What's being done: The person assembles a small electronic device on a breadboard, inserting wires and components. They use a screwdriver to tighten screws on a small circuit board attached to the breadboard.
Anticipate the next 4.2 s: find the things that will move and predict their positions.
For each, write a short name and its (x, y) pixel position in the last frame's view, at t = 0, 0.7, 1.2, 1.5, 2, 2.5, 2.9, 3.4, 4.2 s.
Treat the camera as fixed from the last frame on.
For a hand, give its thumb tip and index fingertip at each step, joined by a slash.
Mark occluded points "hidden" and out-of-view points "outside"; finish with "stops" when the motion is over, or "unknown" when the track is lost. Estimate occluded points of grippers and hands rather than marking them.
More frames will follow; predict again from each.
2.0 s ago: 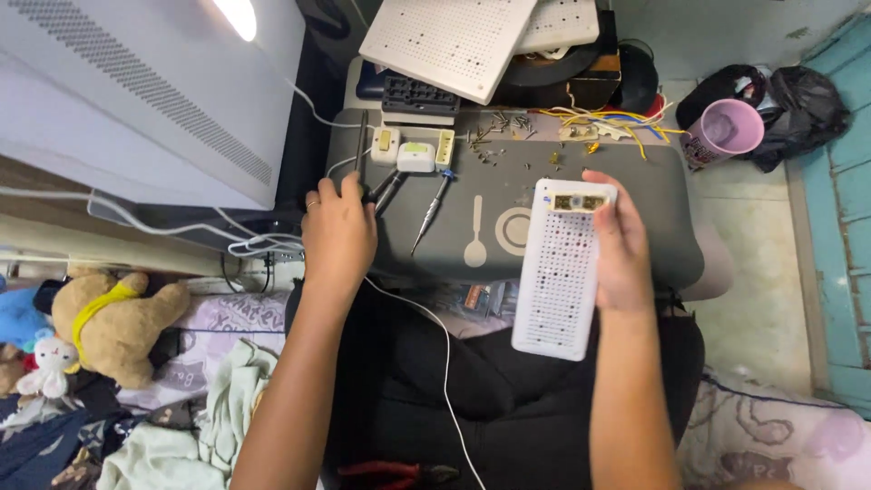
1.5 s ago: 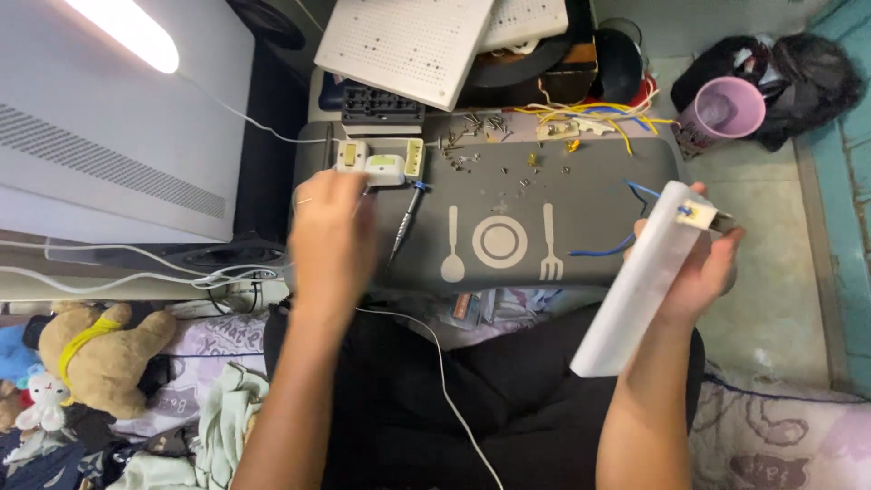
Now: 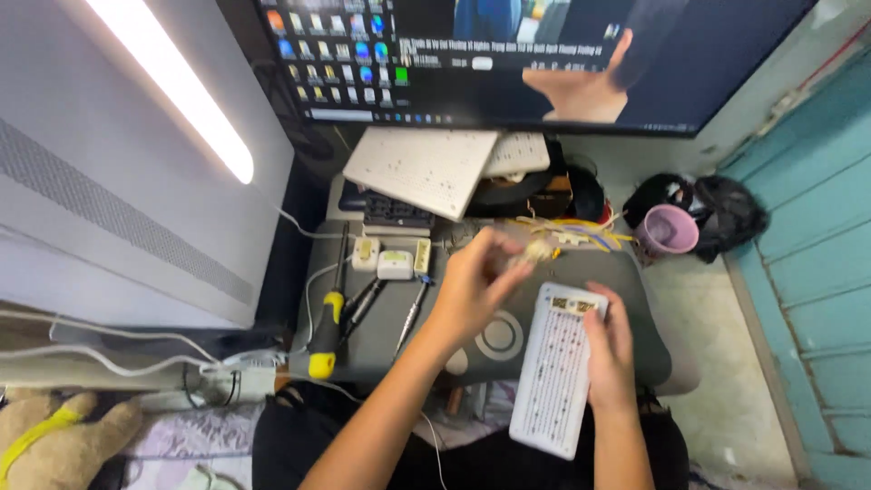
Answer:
white perforated board with fuse holder: (557, 370) (521, 371) (520, 372) (520, 375) (522, 363) (522, 363) (524, 363) (525, 362) (520, 375)
beige fuse holder cover: (536, 252) (491, 282) (518, 305) (520, 305) (481, 295) hidden hidden hidden (505, 302)
left hand: (531, 271)/(516, 259) (494, 294)/(482, 288) (513, 312)/(512, 286) (516, 308)/(516, 298) (468, 278)/(494, 290) (514, 318)/(518, 297) (515, 320)/(521, 289) (516, 323)/(521, 290) (508, 323)/(507, 299)
right hand: (590, 311)/(590, 290) (540, 310)/(533, 303) (548, 305)/(531, 299) (551, 308)/(537, 304) (561, 300)/(544, 300) (562, 300)/(547, 308) (562, 301)/(546, 310) (561, 305)/(546, 312) (542, 315)/(542, 305)

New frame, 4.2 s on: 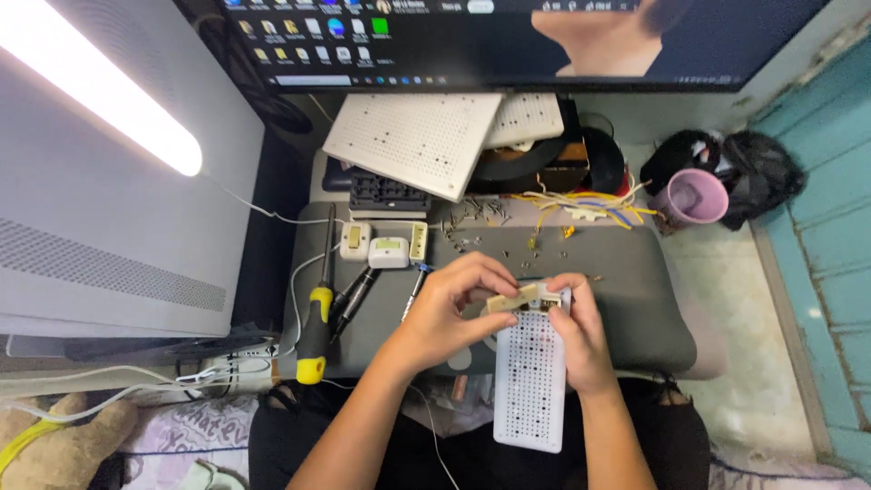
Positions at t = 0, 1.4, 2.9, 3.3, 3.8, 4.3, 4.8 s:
beige fuse holder cover: (513, 299) (537, 306) (542, 309) (541, 310) (545, 313) (552, 318) (555, 319)
left hand: (517, 323)/(515, 296) (535, 314)/(525, 292) (536, 315)/(530, 300) (534, 315)/(530, 301) (539, 317)/(534, 300) (546, 320)/(544, 302) (545, 321)/(545, 304)
right hand: (555, 305)/(554, 292) (562, 310)/(559, 290) (551, 310)/(559, 294) (547, 310)/(559, 297) (546, 313)/(571, 308) (553, 318)/(570, 311) (559, 322)/(574, 315)

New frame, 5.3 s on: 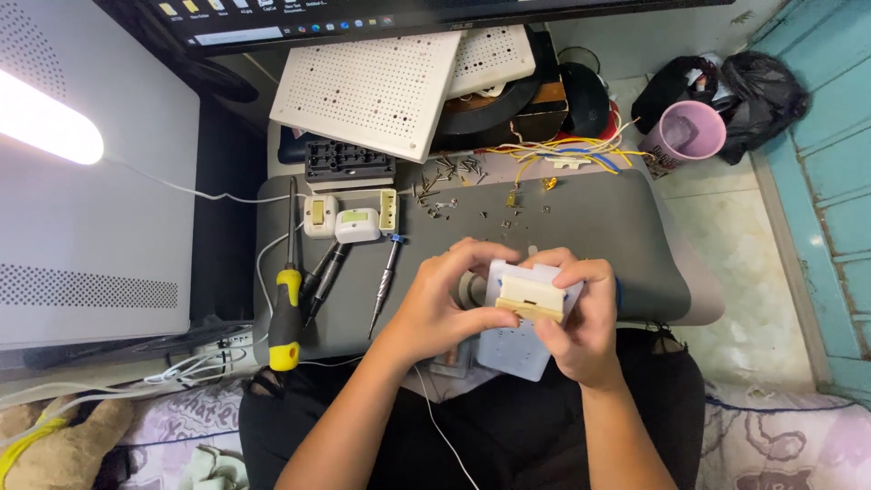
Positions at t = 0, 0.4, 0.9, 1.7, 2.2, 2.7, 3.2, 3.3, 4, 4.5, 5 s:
white perforated board with fuse holder: (521, 327) (516, 337) (516, 364) (515, 370) (519, 377) (535, 378) (515, 362) (507, 352) (509, 364) (512, 367) (531, 345)
beige fuse holder cover: (529, 310) (531, 296) (522, 286) (516, 303) (521, 293) (559, 301) (529, 287) (514, 277) (495, 295) (503, 296) (536, 273)
left hand: (521, 324)/(513, 256) (521, 305)/(513, 252) (501, 309)/(498, 277) (496, 324)/(505, 292) (503, 310)/(508, 279) (518, 345)/(522, 282) (509, 301)/(510, 272) (502, 285)/(502, 262) (490, 307)/(494, 280) (502, 310)/(499, 283) (524, 338)/(524, 298)
right hand: (541, 314)/(567, 287) (550, 294)/(556, 283) (547, 288)/(538, 277) (552, 279)/(538, 284) (556, 277)/(541, 285) (590, 288)/(559, 281) (569, 286)/(548, 267) (571, 293)/(551, 261) (532, 314)/(537, 265) (523, 311)/(525, 290) (537, 287)/(544, 266)

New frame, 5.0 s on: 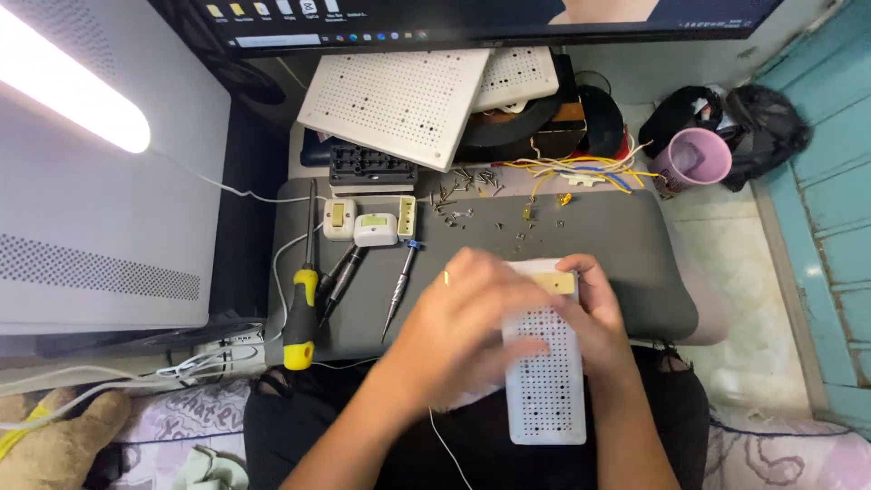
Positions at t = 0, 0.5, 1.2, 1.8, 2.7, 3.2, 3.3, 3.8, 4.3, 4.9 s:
white perforated board with fuse holder: (544, 354) (547, 343) (536, 313) (638, 357) (596, 385) (576, 359) (571, 359) (566, 336) (589, 327) (618, 321)
beige fuse holder cover: (551, 283) (560, 273) (577, 266) (604, 302) (653, 368) hidden hidden hidden hidden hidden
blue wire: hidden hidden hidden (535, 283) (531, 289) (488, 289) (485, 292) (487, 282) (518, 274) (541, 244)
blue wire: hidden hidden hidden (587, 279) (518, 380) (569, 322) (572, 322) (603, 319) (616, 332) (636, 351)
left hand: (554, 340)/(556, 301) outside/(463, 484) (527, 301)/(525, 253) (548, 340)/(528, 247) (522, 315)/(516, 269) (560, 343)/(575, 313) (551, 333)/(567, 316) (568, 357)/(593, 338) (580, 369)/(600, 353) (602, 394)/(597, 388)
right hand: (552, 297)/(559, 276) (561, 283)/(573, 259) (571, 292)/(607, 237) (675, 288)/(565, 236) (612, 357)/(577, 292) (566, 273)/(519, 271) (559, 276)/(513, 267) (568, 280)/(519, 249) (584, 279)/(558, 236) (630, 280)/(604, 237)

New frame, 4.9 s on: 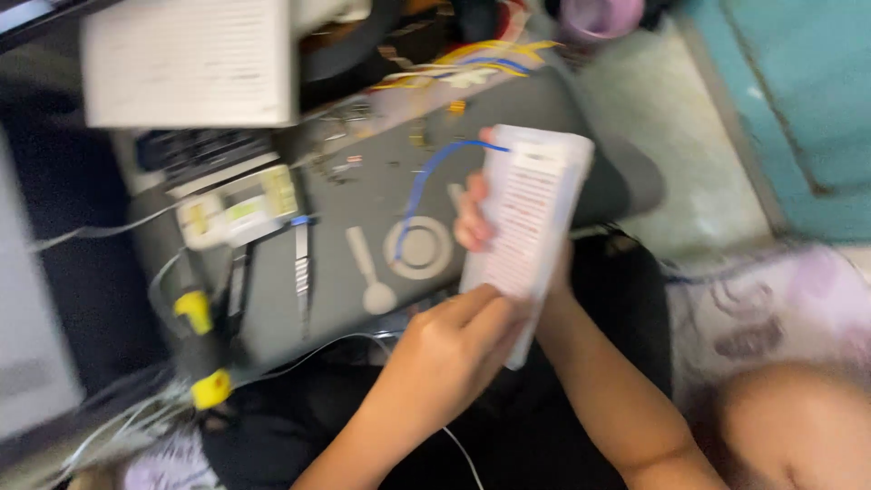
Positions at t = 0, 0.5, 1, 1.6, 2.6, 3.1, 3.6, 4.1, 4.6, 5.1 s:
white perforated board with fuse holder: (531, 231) (532, 233) (493, 206) (437, 255) (451, 241) (472, 232) (467, 232) (467, 237) (474, 243) (439, 244)
blue wire: (423, 174) (453, 172) (376, 155) (334, 223) (385, 247) (406, 229) (410, 228) (380, 235) (373, 215) (372, 258)
blue wire: (543, 265) (568, 269) (534, 222) (478, 254) (480, 261) (496, 260) (500, 242) (493, 251) (494, 262) hidden
left hand: (520, 323)/(513, 318) (548, 327)/(554, 333) (515, 304)/(510, 298) (278, 266)/(276, 233) (384, 255)/(377, 223) (409, 273)/(410, 224) (405, 325)/(414, 229) (380, 248)/(368, 206) (380, 247)/(355, 180) (408, 280)/(414, 260)
right hand: (528, 182)/(490, 141) (568, 174)/(504, 137) (568, 209)/(473, 189) (437, 266)/(382, 228) (439, 271)/(426, 194) (474, 239)/(435, 173) (467, 250)/(432, 172) (470, 269)/(443, 198) (513, 253)/(438, 194) (462, 248)/(503, 194)

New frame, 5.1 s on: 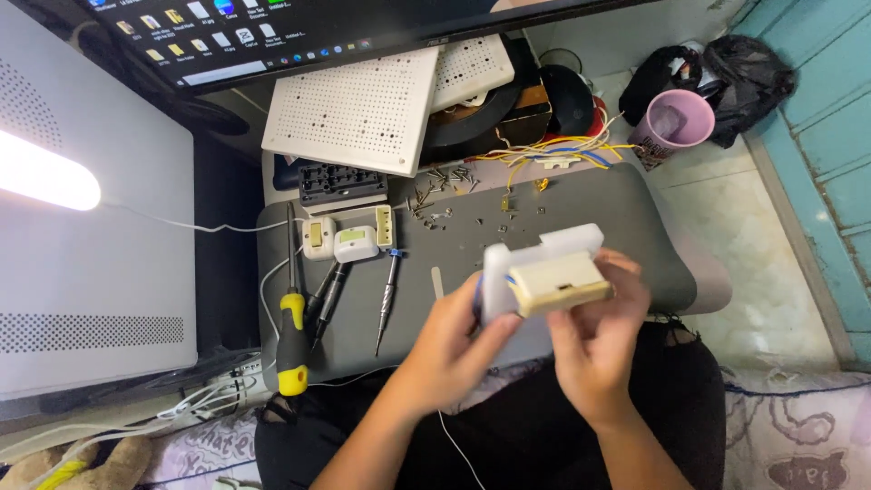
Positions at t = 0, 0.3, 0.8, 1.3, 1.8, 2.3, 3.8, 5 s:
white perforated board with fuse holder: (539, 293) (516, 307) (556, 316) (540, 322) (517, 315) (509, 315) (511, 312) (531, 316)
beige fuse holder cover: (565, 297) (524, 230) (558, 246) (527, 252) (518, 234) (509, 241) (518, 242) (517, 243)
white switch with green rocker: (355, 244) (355, 244) (355, 244) (356, 238) (420, 250) (507, 285) (508, 282) (469, 270)
blue wire: (479, 293) (467, 262) hidden hidden hidden hidden hidden hidden
left hand: (508, 317)/(515, 301) (490, 282)/(508, 254) (480, 287)/(459, 286) (356, 265)/(358, 233) (418, 273)/(409, 233) (503, 301)/(507, 269) (495, 295)/(496, 267) (435, 257)/(452, 259)
right hand: (557, 301)/(602, 262) (540, 294)/(544, 242) (568, 260)/(561, 251) (547, 267)/(537, 252) (540, 270)/(534, 241) (547, 272)/(527, 239) (508, 313)/(528, 244) (538, 282)/(541, 242)

